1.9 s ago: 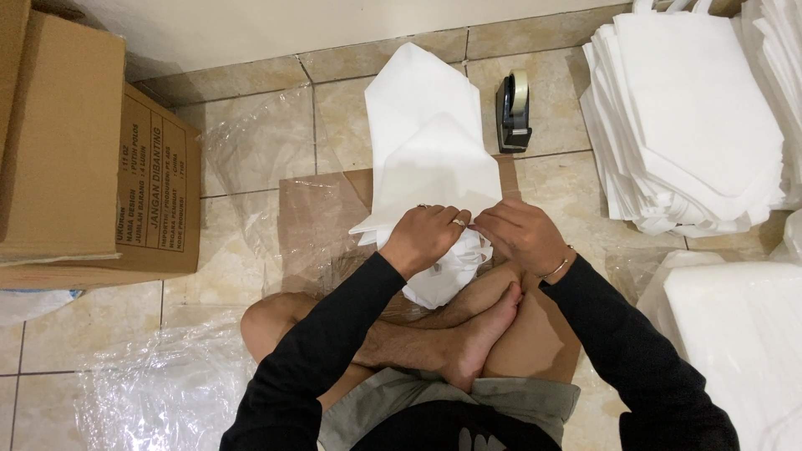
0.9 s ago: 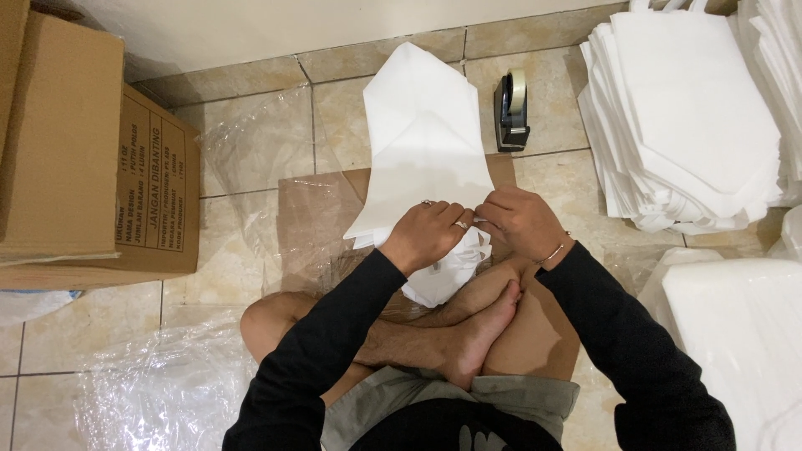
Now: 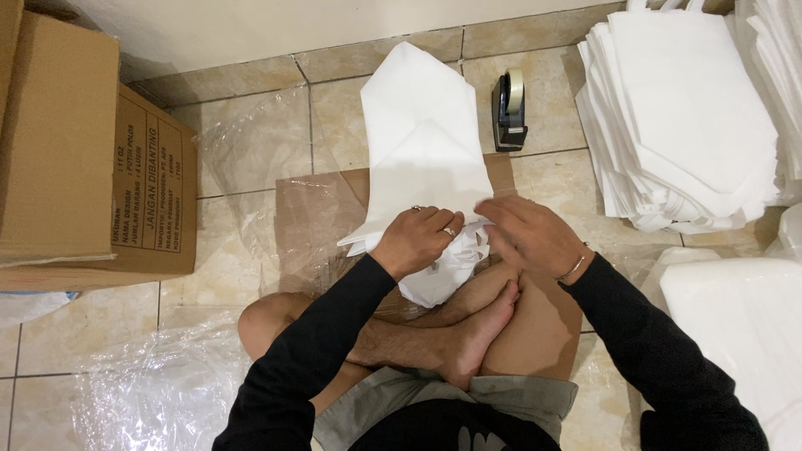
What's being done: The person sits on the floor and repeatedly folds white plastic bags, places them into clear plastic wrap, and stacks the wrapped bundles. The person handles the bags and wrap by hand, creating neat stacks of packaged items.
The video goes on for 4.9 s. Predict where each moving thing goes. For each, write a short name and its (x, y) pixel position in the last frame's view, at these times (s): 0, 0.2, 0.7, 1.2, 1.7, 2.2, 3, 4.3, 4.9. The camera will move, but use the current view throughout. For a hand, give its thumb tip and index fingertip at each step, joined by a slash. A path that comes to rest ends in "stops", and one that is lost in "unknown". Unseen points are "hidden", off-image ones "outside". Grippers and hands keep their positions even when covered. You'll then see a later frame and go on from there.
bunch of white tote bags: (426, 178) (426, 177) (430, 177) (434, 171) (425, 176) (419, 178) (418, 181) (433, 205) (452, 207)
left hand: (451, 224)/(458, 220) (455, 225)/(462, 218) (434, 237)/(434, 207) (416, 231)/(416, 213) (414, 220)/(421, 214) (414, 232)/(417, 224) (410, 235)/(421, 226) (422, 263)/(422, 269) (452, 277)/(449, 278)
right hand: (484, 229)/(476, 216) (478, 224)/(473, 216) (489, 216)/(483, 209) (497, 200)/(493, 198) (451, 222)/(449, 204) (430, 228)/(426, 222) (436, 232)/(430, 226) (477, 276)/(485, 226) (503, 244)/(504, 235)

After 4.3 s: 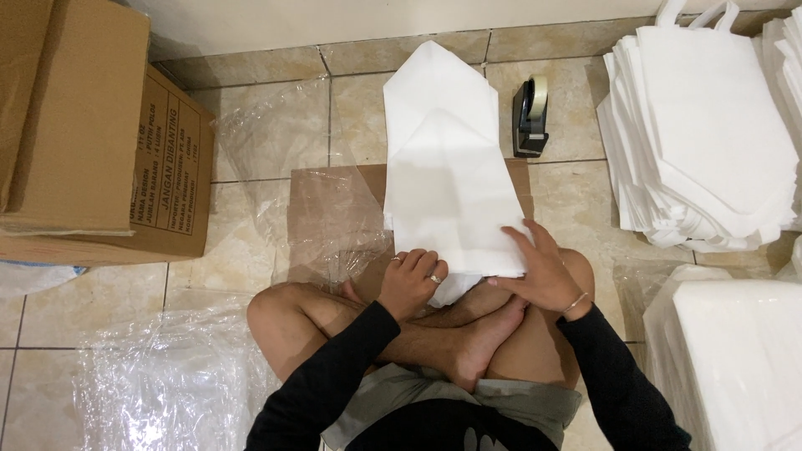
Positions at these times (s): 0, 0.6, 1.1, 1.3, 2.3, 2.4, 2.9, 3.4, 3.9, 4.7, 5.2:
bunch of white tote bags: (454, 204) (472, 208) (472, 222) (476, 225) (451, 216) (452, 217) (442, 230) (459, 272) (404, 373) (336, 312) (320, 325)
left hand: (438, 261)/(438, 267) (468, 278)/(465, 278) (476, 302)/(471, 299) (459, 301)/(457, 298) (435, 280)/(437, 274) (438, 279)/(442, 273) (431, 290)/(432, 284) (390, 311)/(360, 280) (286, 260)/(299, 236) (291, 264)/(318, 234) (312, 244)/(344, 219)
right hand: (493, 278)/(504, 228) (520, 248)/(521, 239) (514, 272)/(526, 253) (516, 275)/(531, 256) (498, 301)/(514, 243) (518, 281)/(494, 239) (521, 274)/(485, 249) (566, 297)/(520, 259) (492, 374)/(459, 343) (394, 337)/(373, 319) (362, 346)/(349, 336)

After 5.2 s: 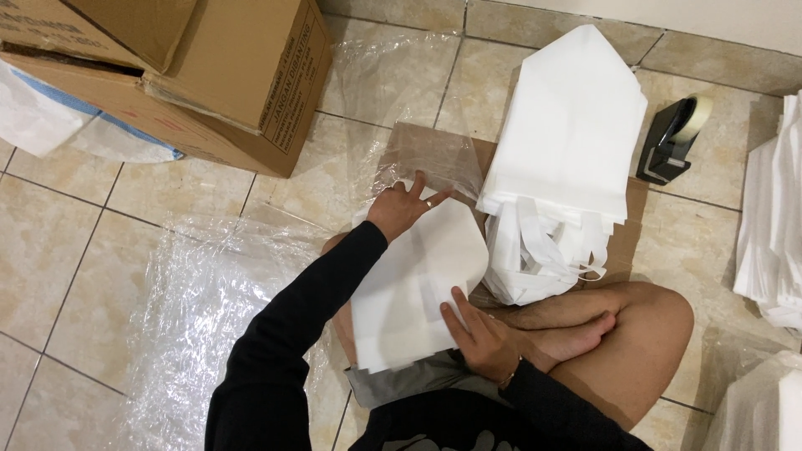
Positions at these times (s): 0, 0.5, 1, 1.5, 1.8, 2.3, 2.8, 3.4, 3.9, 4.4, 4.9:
bunch of white tote bags: (417, 286) (425, 225) (418, 169) (412, 145) (421, 138) stops
clear plastic sleeve: (405, 128) (409, 129) (407, 138) (406, 127) (410, 128) (406, 127) (408, 128) (409, 128) (408, 129) (411, 135) (421, 141)
left hand: (408, 204)/(449, 189) (405, 211)/(437, 195) (412, 196)/(429, 184) (418, 208)/(429, 193) (425, 218)/(431, 208) (427, 215)/(432, 207) (416, 214)/(424, 208) (421, 217)/(419, 222) (422, 218)/(420, 221) (434, 233)/(440, 227) (550, 199)/(536, 165)
right hand: (454, 320)/(444, 306) (466, 262)/(452, 249) (450, 210)/(438, 193) (439, 186)/(435, 167) (439, 200)/(442, 167) (412, 217)/(404, 188) (409, 217)/(394, 195) (408, 213)/(399, 188) (401, 214)/(394, 191) (440, 265)/(435, 239) (621, 217)/(636, 212)

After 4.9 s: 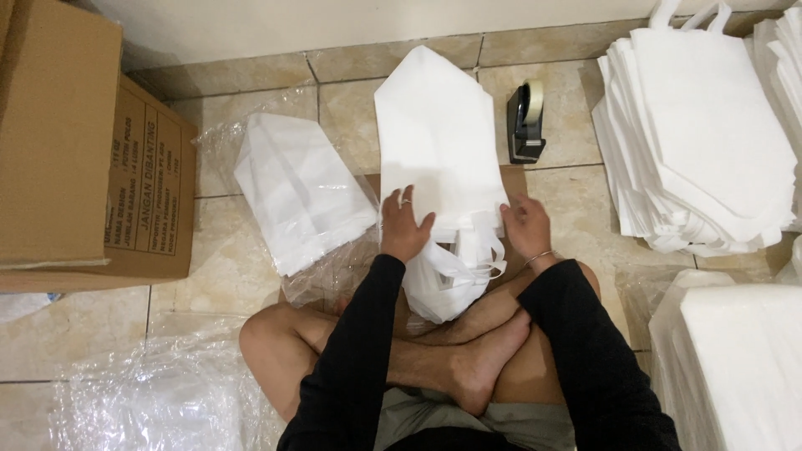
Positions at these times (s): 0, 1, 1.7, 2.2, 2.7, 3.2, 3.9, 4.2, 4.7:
bunch of white tote bags: (440, 144) (442, 145) (438, 178) (442, 177) (452, 174) (452, 187) stops
left hand: (431, 214)/(409, 187) (410, 204)/(393, 185) (404, 274)/(398, 235) (404, 257)/(412, 241) (402, 227)/(417, 214) (414, 230)/(438, 235) (426, 235)/(433, 234) (471, 252)/(476, 234) (483, 243)/(478, 247)
right hand: (501, 207)/(514, 197) (512, 201)/(512, 188) (518, 265)/(505, 236) (516, 243)/(512, 236) (533, 217)/(531, 213) (549, 228)/(533, 235) (525, 235)/(522, 228) (513, 243)/(509, 242) (503, 248)/(500, 245)

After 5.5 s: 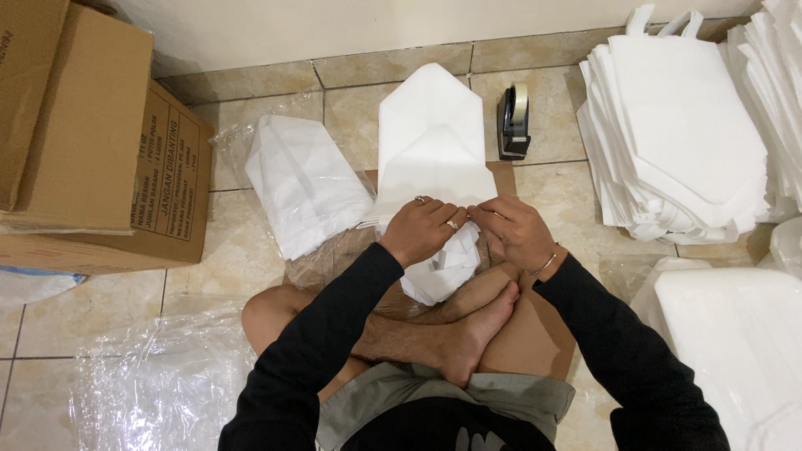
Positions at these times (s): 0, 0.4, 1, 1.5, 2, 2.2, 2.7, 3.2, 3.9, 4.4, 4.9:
left hand: (458, 221)/(462, 213) (460, 217)/(466, 211) (464, 215)/(467, 213) (457, 214)/(461, 211) (453, 215)/(459, 210) (458, 215)/(463, 210) (455, 218)/(464, 212) (452, 218)/(461, 211) (417, 218)/(417, 205) (422, 215)/(422, 214) (427, 223)/(423, 223)
right hand: (477, 218)/(471, 219) (481, 219)/(473, 216) (481, 214)/(473, 211) (477, 211)/(471, 210) (471, 214)/(468, 206) (474, 212)/(467, 209) (475, 216)/(468, 213) (478, 217)/(468, 212) (499, 200)/(493, 195) (469, 212)/(469, 197) (437, 220)/(433, 217)

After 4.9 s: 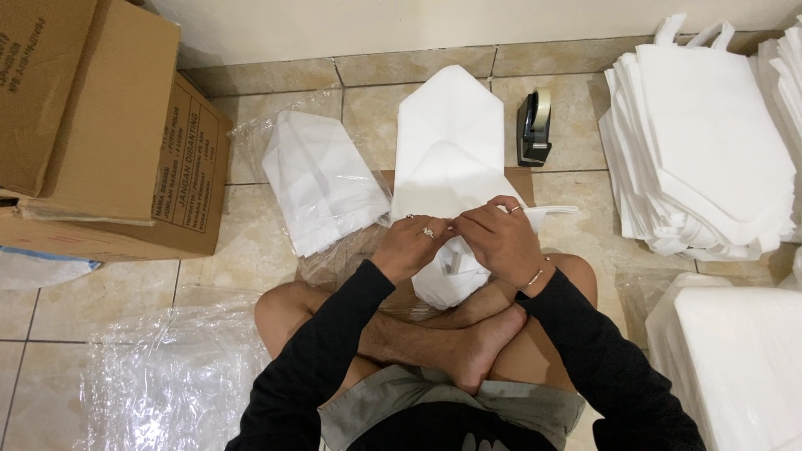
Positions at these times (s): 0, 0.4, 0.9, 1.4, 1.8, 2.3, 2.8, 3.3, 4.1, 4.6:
bunch of white tote bags: (451, 188) (451, 189) (452, 191) (454, 190) (455, 188) (454, 189) (453, 190) (455, 191) (440, 188) (431, 224)
left hand: (448, 229)/(444, 228) (452, 229)/(454, 224) (442, 227)/(449, 222) (447, 228)/(453, 225) (446, 223)/(448, 220) (444, 227)/(448, 223) (447, 232)/(451, 227) (447, 233)/(452, 228) (444, 235)/(449, 231) (422, 271)/(426, 267)
right hand: (458, 226)/(454, 223) (460, 223)/(460, 224) (459, 222)/(458, 223) (461, 222)/(461, 225) (463, 221)/(462, 223) (462, 222)/(460, 223) (459, 223)/(458, 224) (459, 225)/(458, 225) (518, 247)/(495, 224) (536, 258)/(496, 229)

